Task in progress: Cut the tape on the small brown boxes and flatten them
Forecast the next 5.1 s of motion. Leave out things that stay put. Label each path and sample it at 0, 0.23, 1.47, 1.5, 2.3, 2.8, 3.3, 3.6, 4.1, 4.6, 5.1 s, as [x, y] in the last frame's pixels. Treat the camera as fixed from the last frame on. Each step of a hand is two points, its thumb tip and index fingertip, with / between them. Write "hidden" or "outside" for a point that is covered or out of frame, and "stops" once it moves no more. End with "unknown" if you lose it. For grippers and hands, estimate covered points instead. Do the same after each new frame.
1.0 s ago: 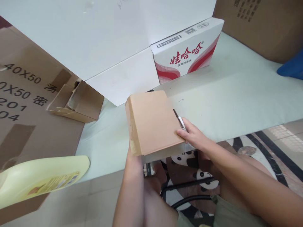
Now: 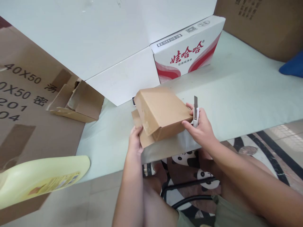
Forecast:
small brown cardboard box: [160, 115] [157, 115] [161, 111] [161, 111] [162, 107] [151, 111] [132, 116] [138, 113] [142, 118] [143, 118] [140, 117]
utility knife: [196, 113] [194, 113] [196, 109] [196, 109] [193, 112] [196, 115] [188, 118] [180, 124] [172, 137] [176, 127] [179, 122]
left hand: [144, 126]/[143, 124] [136, 124]/[137, 123] [141, 130]/[144, 128] [141, 130]/[144, 127] [168, 134]/[161, 122] [154, 130]/[148, 130] [118, 128]/[115, 121] [115, 126]/[117, 119] [117, 126]/[117, 119] [117, 126]/[118, 119] [115, 126]/[115, 119]
right hand: [181, 121]/[187, 110] [182, 120]/[186, 109] [183, 114]/[185, 120] [184, 114]/[185, 120] [183, 118]/[187, 124] [187, 117]/[183, 121] [187, 120]/[178, 122] [181, 127]/[170, 121] [176, 138]/[169, 134] [176, 127]/[176, 130] [179, 123]/[180, 124]

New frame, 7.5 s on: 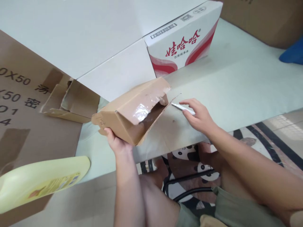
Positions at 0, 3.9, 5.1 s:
small brown cardboard box: hidden [172, 135] [146, 114]

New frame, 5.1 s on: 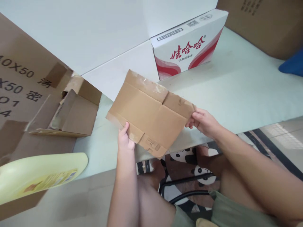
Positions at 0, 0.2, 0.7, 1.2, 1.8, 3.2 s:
small brown cardboard box: [149, 113] [158, 106] [289, 31] [224, 45] stops
small brown cardboard box: [66, 115] [66, 115] [66, 115] [66, 115] [66, 115] [148, 123]
left hand: [130, 122]/[127, 118] [135, 120]/[133, 117] [137, 121]/[135, 117] [135, 120]/[135, 118] [119, 132]/[119, 132] [85, 141]/[106, 126]
right hand: [187, 115]/[185, 118] [175, 126]/[180, 132] [246, 95]/[247, 105] [254, 55]/[254, 53] [160, 100]/[160, 97] [157, 136]/[162, 114]

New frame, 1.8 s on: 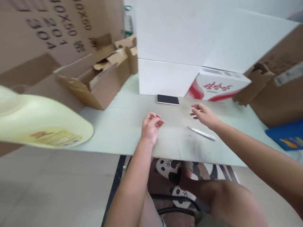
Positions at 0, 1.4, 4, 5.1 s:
utility knife: [202, 134] [202, 134] [192, 142] [204, 131]
small brown cardboard box: [92, 82] [178, 123] [150, 108] hidden
left hand: [160, 119]/[153, 119] [138, 111]/[149, 108] [151, 112]/[154, 111] unknown
right hand: [191, 110]/[190, 108] [194, 135]/[207, 120] [201, 141]/[192, 141] [211, 136]/[204, 128]

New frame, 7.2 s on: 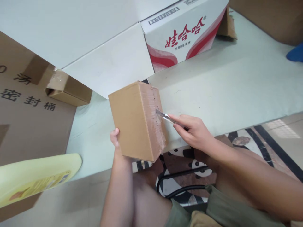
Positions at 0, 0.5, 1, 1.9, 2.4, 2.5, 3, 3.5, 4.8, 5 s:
utility knife: [169, 119] [170, 120] [169, 119] [179, 108] [183, 111] [184, 112] [188, 115] stops
small brown cardboard box: [137, 121] [141, 122] [139, 117] [142, 114] [145, 111] [148, 109] [135, 108] [148, 109] [145, 124] [144, 120]
right hand: [176, 124]/[164, 117] [176, 125]/[164, 116] [176, 125]/[165, 116] [182, 116]/[175, 105] [168, 139]/[162, 112] [167, 135]/[162, 111] [166, 129]/[162, 113] [166, 133]/[162, 125] [180, 112]/[181, 115] [184, 104]/[185, 99]

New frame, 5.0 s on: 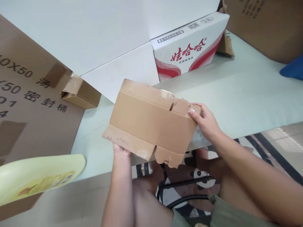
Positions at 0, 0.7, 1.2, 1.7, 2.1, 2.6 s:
small brown cardboard box: [151, 123] [297, 48] [213, 48] [213, 48] hidden hidden
left hand: [114, 127]/[122, 125] [118, 131]/[121, 131] [115, 128]/[118, 128] [96, 140]/[98, 141] [84, 145]/[84, 145] [71, 156]/[72, 155]
right hand: [188, 111]/[189, 106] [264, 100]/[271, 107] [219, 68]/[222, 63] [117, 121]/[116, 118] [77, 105]/[81, 100] unknown

